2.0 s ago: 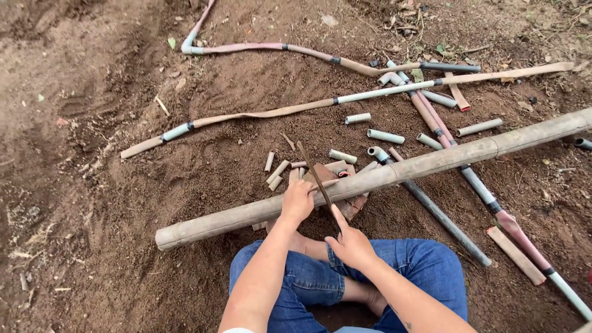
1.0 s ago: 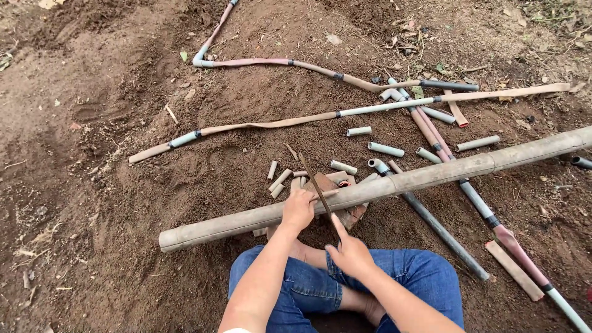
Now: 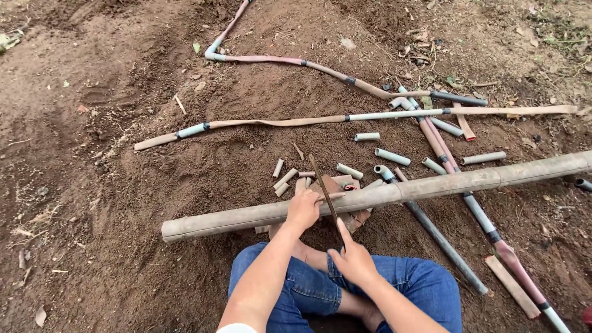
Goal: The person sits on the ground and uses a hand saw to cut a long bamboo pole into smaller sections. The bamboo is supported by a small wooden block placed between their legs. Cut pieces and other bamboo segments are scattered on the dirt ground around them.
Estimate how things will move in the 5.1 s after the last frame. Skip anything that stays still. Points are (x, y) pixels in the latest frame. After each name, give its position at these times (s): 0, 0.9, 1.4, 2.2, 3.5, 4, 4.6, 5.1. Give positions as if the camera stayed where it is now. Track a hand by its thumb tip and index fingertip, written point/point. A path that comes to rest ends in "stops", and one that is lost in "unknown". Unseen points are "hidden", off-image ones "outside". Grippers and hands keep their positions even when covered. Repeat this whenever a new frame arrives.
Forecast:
thin hand saw with black handle: (327, 196) (329, 203) (330, 203) (326, 189) (329, 197) (329, 156) (320, 187) (322, 199)
short tan hose piece: (327, 197) (328, 198) (328, 198) (330, 197) (331, 191) (314, 159) (321, 185) (323, 196)
left hand: (318, 202)/(318, 200) (318, 202)/(319, 201) (319, 203)/(320, 202) (320, 204)/(321, 202) (320, 198)/(319, 197) (309, 166)/(307, 165) (313, 190)/(312, 186) (317, 201)/(315, 199)
right hand: (332, 254)/(342, 218) (334, 265)/(344, 228) (334, 265)/(344, 228) (329, 241)/(338, 207) (337, 258)/(346, 221) (330, 206)/(343, 179) (325, 238)/(334, 208) (326, 252)/(336, 221)

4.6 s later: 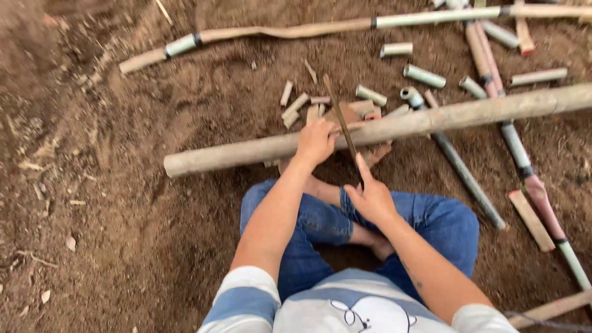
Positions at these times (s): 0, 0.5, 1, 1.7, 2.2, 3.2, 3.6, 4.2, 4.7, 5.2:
thin hand saw with black handle: (345, 131) (347, 144) (346, 142) (347, 143) (349, 149) stops
short tan hose piece: (345, 128) (346, 140) (346, 142) (346, 142) (347, 143) stops
left hand: (335, 134)/(334, 129) (340, 146)/(337, 143) (336, 148)/(335, 146) (336, 147)/(335, 147) (342, 150)/(337, 149) (338, 149)/(338, 148) (340, 150)/(338, 148) stops
right hand: (349, 187)/(360, 154) (350, 200)/(361, 169) (348, 202)/(362, 166) (349, 203)/(362, 167) (351, 206)/(364, 175) (351, 212)/(365, 176) (352, 210)/(365, 174) (355, 210)/(369, 175) (353, 207)/(365, 178) (353, 207)/(365, 177)

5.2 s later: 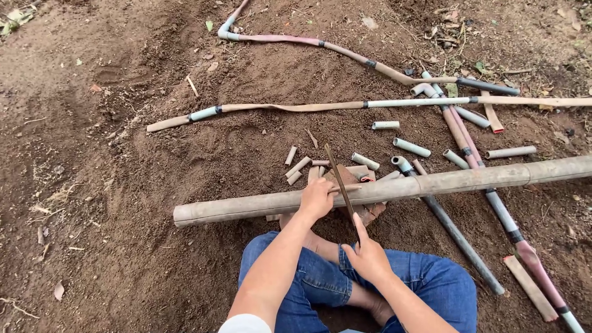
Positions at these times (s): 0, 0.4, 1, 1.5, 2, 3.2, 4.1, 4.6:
thin hand saw with black handle: (343, 190) (338, 177) (340, 181) (339, 179) (340, 179) (343, 190) (341, 182) (339, 179)
right hand: (346, 245)/(357, 217) (341, 227)/(352, 199) (341, 235)/(352, 205) (340, 231)/(352, 201) (340, 232)/(352, 202) (342, 247)/(356, 213) (341, 232)/(353, 203) (341, 230)/(352, 199)

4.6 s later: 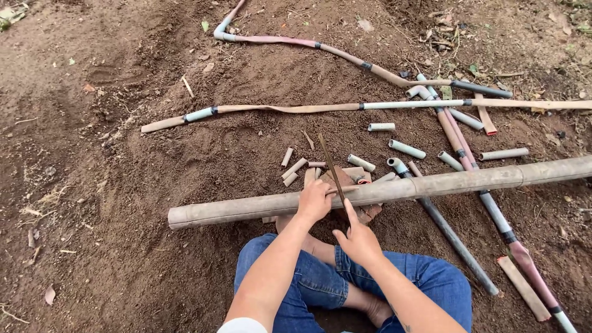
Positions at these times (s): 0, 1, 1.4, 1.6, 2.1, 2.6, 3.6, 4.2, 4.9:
thin hand saw with black handle: (336, 180) (340, 193) (338, 196) (338, 195) (339, 192) (336, 191) (334, 187) (333, 181) (336, 190)
left hand: (334, 195)/(328, 195) (331, 195)/(328, 192) (331, 184)/(327, 185) stops
right hand: (338, 231)/(349, 201) (339, 248)/(351, 212) (338, 249)/(349, 212) (338, 249)/(349, 212) (336, 238)/(347, 206) (335, 238)/(347, 207) (336, 237)/(344, 202) (333, 227)/(343, 193) (337, 243)/(348, 212)

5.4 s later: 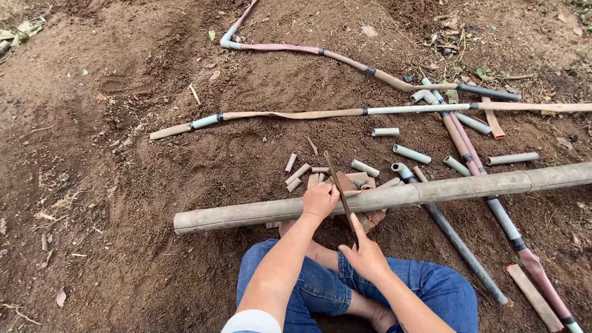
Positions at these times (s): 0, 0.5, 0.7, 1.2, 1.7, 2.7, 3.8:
right hand: (344, 246)/(354, 216) (345, 253)/(356, 218) (341, 234)/(349, 201) (340, 237)/(349, 203) (335, 232)/(347, 203) (336, 235)/(345, 200) (337, 238)/(349, 209)

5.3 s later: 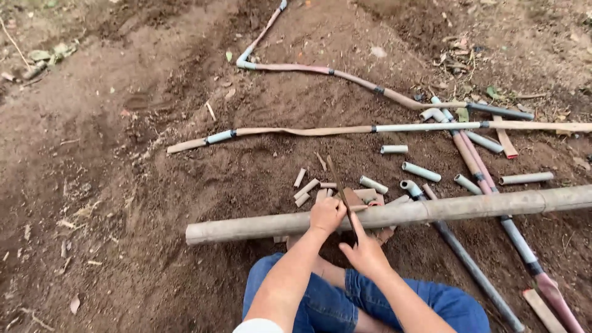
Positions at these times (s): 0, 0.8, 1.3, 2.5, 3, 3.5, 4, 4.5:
thin hand saw with black handle: (344, 198) (343, 203) (344, 205) (341, 201) (342, 205) (345, 215) (346, 216) (343, 208)
right hand: (344, 249)/(354, 212) (348, 256)/(355, 219) (346, 259)/(356, 223) (340, 250)/(351, 214) (345, 257)/(354, 222) (347, 270)/(358, 236) (347, 273)/(357, 237) (346, 262)/(354, 224)

